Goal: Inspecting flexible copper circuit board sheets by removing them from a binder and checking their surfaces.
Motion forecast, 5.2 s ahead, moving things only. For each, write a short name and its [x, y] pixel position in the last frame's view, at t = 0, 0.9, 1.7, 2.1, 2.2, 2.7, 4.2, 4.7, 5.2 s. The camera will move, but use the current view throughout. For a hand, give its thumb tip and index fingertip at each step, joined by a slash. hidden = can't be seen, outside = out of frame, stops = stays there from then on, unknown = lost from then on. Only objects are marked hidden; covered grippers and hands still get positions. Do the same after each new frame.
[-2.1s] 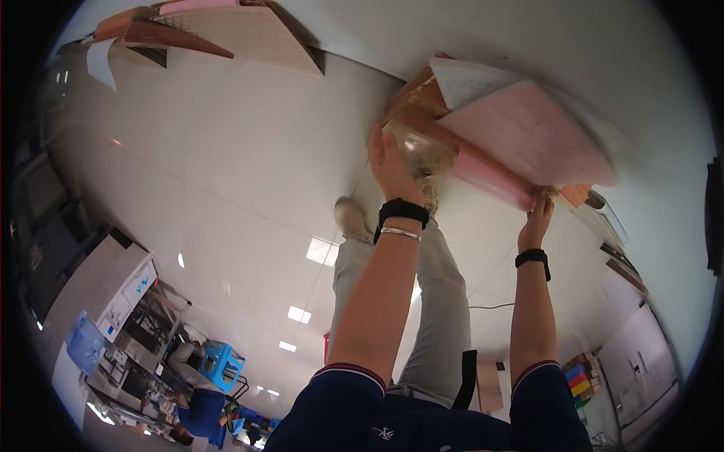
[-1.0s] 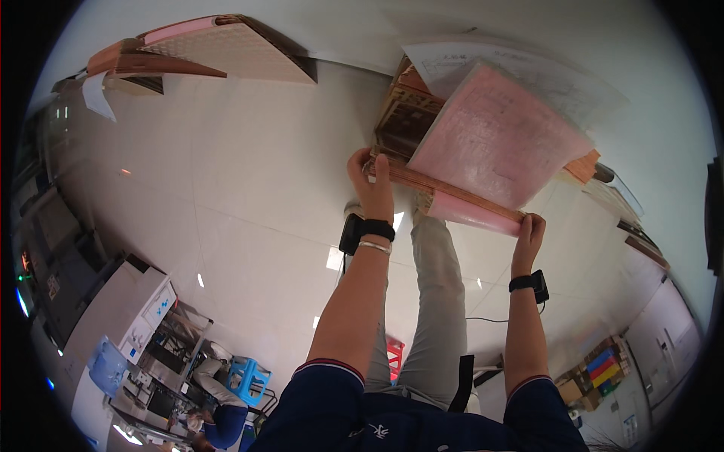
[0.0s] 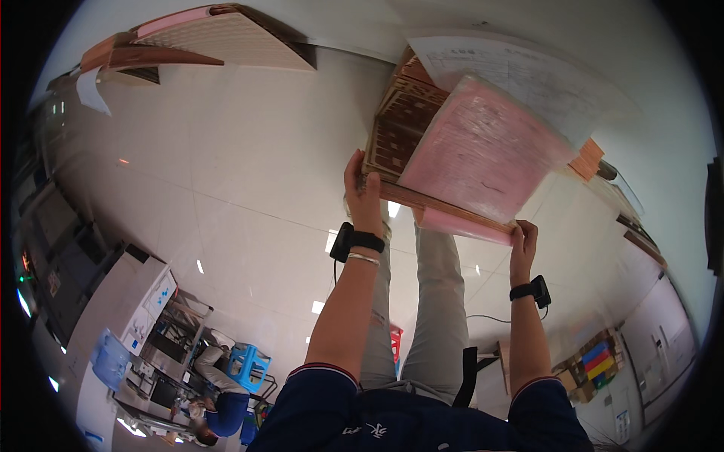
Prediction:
stack of copper circuit sheets with pink paper: [443, 206] [427, 214] [405, 205] [410, 201] [414, 201] [421, 194] [426, 199] stops
left hand: [375, 169]/[362, 152] [346, 156]/[367, 167] [336, 188]/[339, 200] [336, 187]/[345, 197] [339, 186]/[350, 193] [351, 177]/[358, 179] [356, 166]/[372, 173] [354, 177]/[357, 178] [357, 173]/[362, 172]
right hand: [519, 227]/[519, 223] [500, 206]/[488, 209] [457, 226]/[449, 243] [463, 223]/[455, 241] [466, 221]/[461, 237] [529, 176]/[541, 163] [477, 241]/[480, 229] [412, 400]/[418, 400] [469, 447]/[455, 446]

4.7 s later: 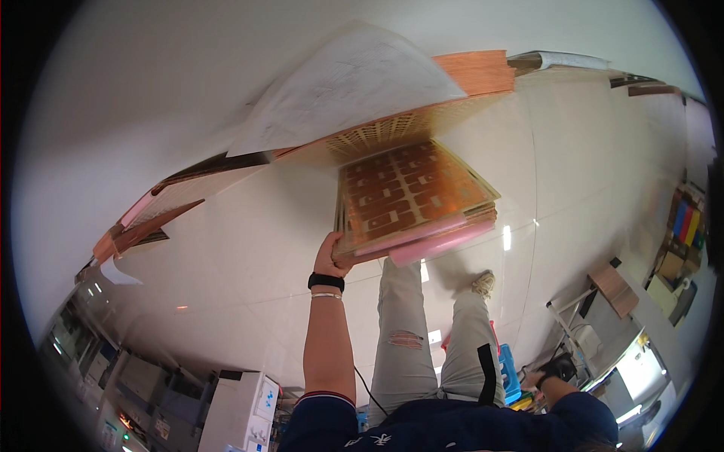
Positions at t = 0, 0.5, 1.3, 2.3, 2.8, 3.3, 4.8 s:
stack of copper circuit sheets with pink paper: [409, 209] [410, 205] [412, 208] [402, 224] [446, 257] [478, 290] [526, 311]
left hand: [341, 231]/[345, 230] [340, 227]/[345, 223] [336, 232]/[343, 230] [336, 250]/[345, 248] [390, 260]/[395, 260] [469, 271]/[463, 272] [526, 270]/[517, 274]
right hand: [514, 389]/[523, 384] [572, 416]/[559, 420] [499, 162]/[495, 155] [456, 202]/[457, 217] [489, 264]/[484, 279] [487, 311]/[478, 326] [511, 322]/[495, 324]

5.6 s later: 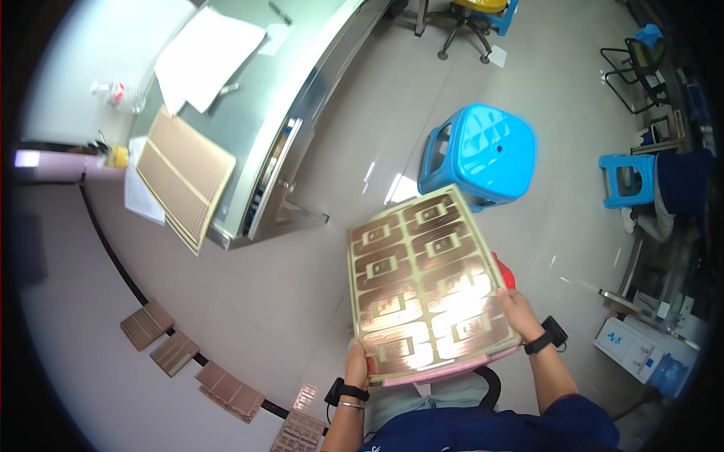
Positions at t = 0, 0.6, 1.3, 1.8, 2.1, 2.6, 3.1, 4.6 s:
stack of copper circuit sheets with pink paper: [424, 292] [501, 157] stops
small red plastic stool: [505, 275] [505, 275] [505, 275] [505, 275] [505, 275] [499, 289] [490, 295] [428, 256]
left hand: [356, 339]/[369, 347] [437, 169]/[434, 185] [436, 183]/[434, 190] [415, 219]/[413, 215] [412, 197]/[412, 198] [423, 168]/[421, 182] [390, 164]/[383, 171] [417, 178]/[415, 168]
right hand: [502, 290]/[500, 300] [550, 223]/[535, 232] [536, 238]/[526, 243] [519, 296]/[518, 294] [501, 311]/[501, 309] [489, 305]/[503, 300] [473, 313]/[480, 301] [464, 286]/[463, 285]

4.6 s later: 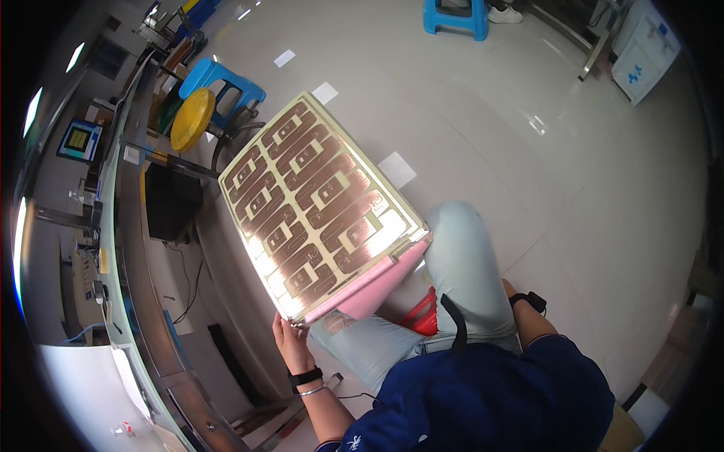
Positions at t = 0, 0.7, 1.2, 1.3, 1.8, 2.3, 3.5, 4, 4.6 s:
small red plastic stool: [422, 314] hidden hidden hidden [413, 327] stops
left hand: [283, 321]/[280, 310] [279, 342]/[264, 334] [279, 334]/[281, 329] [279, 329]/[280, 323] [286, 307]/[282, 297] [342, 337]/[321, 330] [374, 333]/[369, 319] [378, 326]/[376, 310] [353, 320]/[355, 304]
right hand: [487, 282]/[487, 280] [489, 317]/[486, 319] [544, 370]/[545, 376] [558, 371]/[562, 377] [500, 324]/[504, 321] [443, 341]/[450, 334] [448, 331]/[451, 326] [446, 324]/[448, 321] [441, 319]/[438, 315]

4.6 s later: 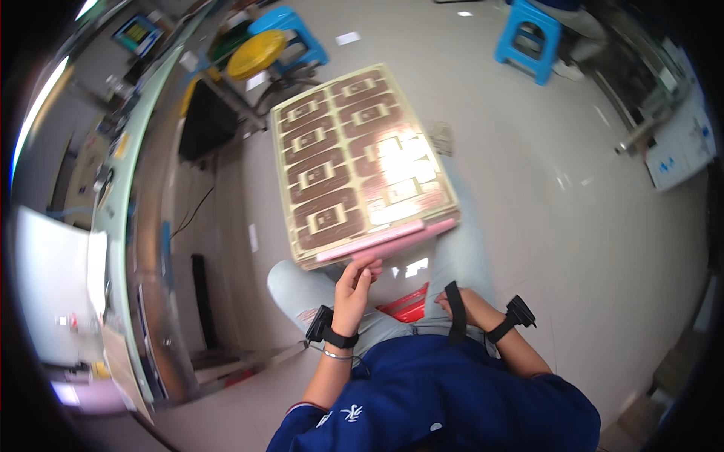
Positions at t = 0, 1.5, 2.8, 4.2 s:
single copper circuit sheet: [354, 158] [354, 158] [350, 154] [387, 198]
left hand: [370, 270]/[375, 257] [276, 254]/[281, 244] [280, 257]/[279, 242] [281, 276]/[288, 263]

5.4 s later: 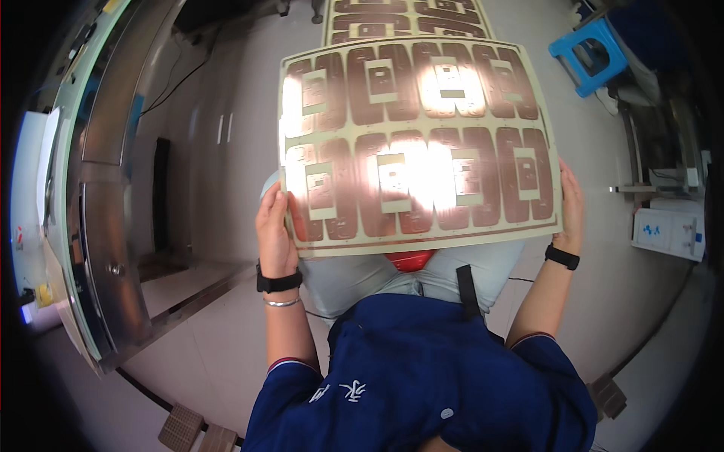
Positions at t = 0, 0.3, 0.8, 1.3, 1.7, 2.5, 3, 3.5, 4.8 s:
single copper circuit sheet: [416, 141] [421, 138] [427, 132] [414, 121] [424, 145] [415, 117] [406, 127] [403, 121] [414, 96]
left hand: [280, 193]/[287, 179] [273, 195]/[278, 180] [274, 195]/[277, 180] [272, 199]/[273, 183] [244, 200]/[267, 174] [322, 197]/[332, 180] [306, 202]/[312, 188] [304, 204]/[308, 187] [317, 215]/[322, 193]
right hand: [566, 171]/[554, 158] [570, 167]/[557, 154] [570, 166]/[559, 151] [573, 178]/[563, 163] [568, 170]/[554, 160] [567, 161]/[544, 143] [545, 156]/[530, 139] [546, 162]/[534, 142] [561, 159]/[551, 155]

